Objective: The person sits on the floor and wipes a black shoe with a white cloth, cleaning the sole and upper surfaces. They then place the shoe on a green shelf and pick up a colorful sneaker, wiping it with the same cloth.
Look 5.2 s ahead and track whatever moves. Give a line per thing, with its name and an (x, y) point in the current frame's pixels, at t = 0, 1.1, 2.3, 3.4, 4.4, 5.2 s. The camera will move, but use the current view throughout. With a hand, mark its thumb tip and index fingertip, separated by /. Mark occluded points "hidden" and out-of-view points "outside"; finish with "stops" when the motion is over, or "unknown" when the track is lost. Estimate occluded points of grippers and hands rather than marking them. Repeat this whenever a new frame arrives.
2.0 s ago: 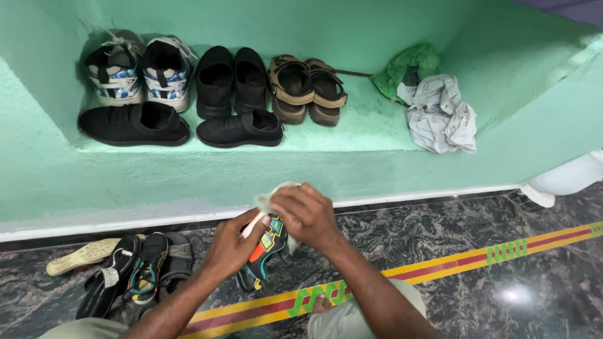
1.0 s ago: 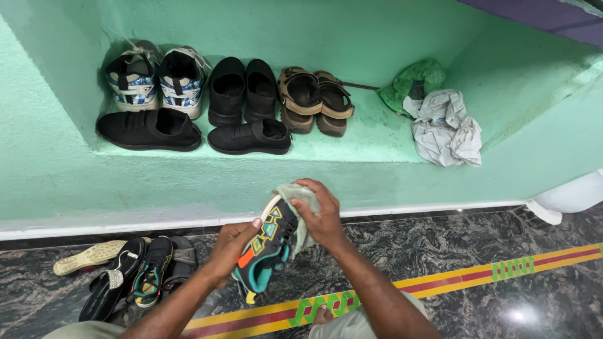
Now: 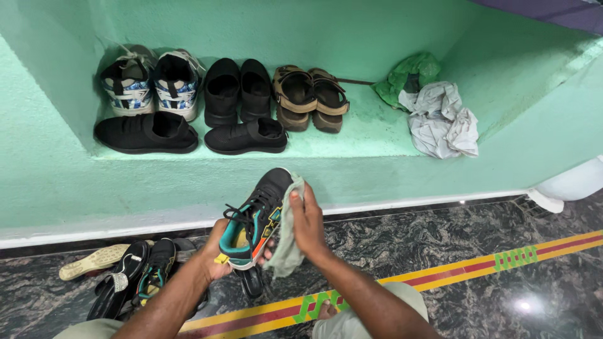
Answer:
black, teal and orange sneaker: (257, 217) (253, 196) (244, 178) (256, 189) (253, 197) (269, 222)
whitish wiping cloth: (288, 230) (281, 201) (266, 233) (274, 195) (275, 184) (270, 194)
left hand: (243, 218)/(271, 230) (258, 216)/(255, 204) (251, 209)/(249, 197) (266, 216)/(251, 208) (269, 229)/(245, 188) (251, 247)/(272, 208)
right hand: (293, 195)/(294, 179) (288, 185)/(292, 168) (259, 211)/(262, 197) (271, 206)/(273, 189) (276, 203)/(273, 177) (281, 195)/(273, 196)

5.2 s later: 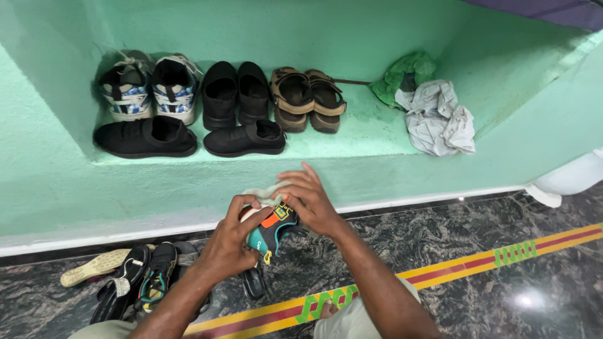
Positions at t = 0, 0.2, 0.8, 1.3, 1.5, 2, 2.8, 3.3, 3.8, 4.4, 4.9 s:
black, teal and orange sneaker: (271, 222) (278, 211) (271, 204) (248, 189) (241, 185) (248, 186) (238, 187) (240, 188) (251, 205) (262, 222) (248, 214)
whitish wiping cloth: (271, 194) (296, 185) (296, 177) (278, 187) (266, 192) (277, 199) (283, 229) (291, 240) (264, 201) (280, 203) (270, 208)
left hand: (253, 247)/(274, 209) (254, 245)/(274, 210) (251, 236)/(264, 202) (249, 218)/(234, 183) (247, 210)/(230, 181) (242, 204)/(227, 185) (233, 192)/(211, 179) (258, 207)/(223, 179) (264, 219)/(238, 182) (278, 227)/(261, 209) (268, 241)/(248, 199)
right hand: (283, 195)/(275, 196) (296, 173)/(288, 174) (299, 167)/(293, 161) (280, 195)/(283, 168) (259, 219)/(268, 186) (281, 199)/(289, 168) (288, 210)/(287, 191) (291, 209)/(288, 191) (268, 213)/(266, 187) (277, 197)/(281, 176) (263, 221)/(259, 196)

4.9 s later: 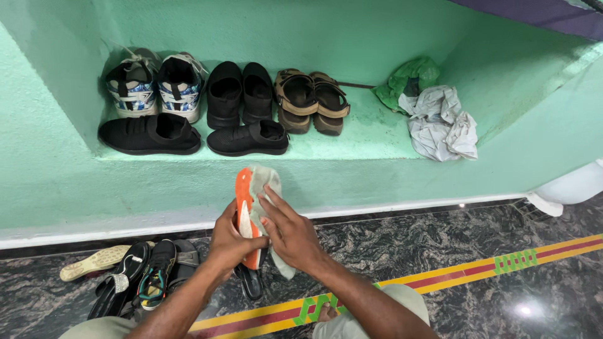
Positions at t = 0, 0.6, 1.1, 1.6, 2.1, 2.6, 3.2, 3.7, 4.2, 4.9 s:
black, teal and orange sneaker: (249, 215) (277, 227) (250, 213) (273, 221) (271, 221) (264, 198) (270, 203) (261, 192) (263, 196) (240, 189)
whitish wiping cloth: (270, 209) (303, 211) (273, 215) (305, 218) (293, 212) (302, 191) (300, 182) (269, 201) (303, 176) (262, 212)
left hand: (268, 242)/(249, 199) (282, 271)/(265, 205) (264, 245)/(239, 192) (267, 265)/(265, 202) (244, 228)/(272, 209) (247, 215)/(234, 178) (273, 238)/(270, 210) (265, 233)/(256, 196) (261, 232)/(258, 200) (251, 219)/(238, 190)
right hand: (263, 221)/(260, 196) (312, 182)/(307, 173) (269, 231)/(268, 210) (303, 192)/(301, 187) (289, 243)/(289, 199) (291, 218)/(301, 184) (306, 204)/(301, 174) (277, 244)/(263, 202) (314, 198)/(307, 161) (271, 231)/(255, 200)

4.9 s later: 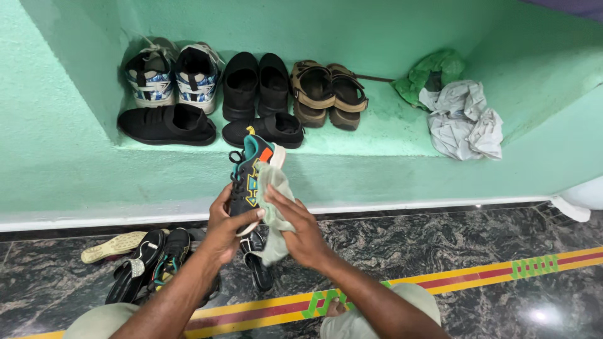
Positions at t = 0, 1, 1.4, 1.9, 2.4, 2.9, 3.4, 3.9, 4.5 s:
black, teal and orange sneaker: (253, 184) (254, 182) (261, 195) (254, 190) (271, 196) (274, 200) (269, 204) (292, 199) (331, 184)
whitish wiping cloth: (274, 207) (245, 218) (300, 178) (277, 203) (306, 177) (304, 183) (286, 190) (330, 217) (362, 231)
left hand: (263, 214)/(250, 184) (232, 194)/(262, 192) (242, 193)/(276, 195) (264, 201)/(258, 192) (271, 223)/(260, 180) (270, 226)/(267, 183) (255, 207)/(276, 189) (271, 220)/(268, 178) (315, 199)/(299, 164)
right hand: (282, 227)/(267, 195) (252, 249)/(237, 223) (313, 184)/(308, 156) (277, 224)/(273, 196) (313, 201)/(301, 178) (318, 194)/(307, 179) (314, 215)/(282, 190) (338, 220)/(334, 195) (352, 212)/(359, 181)

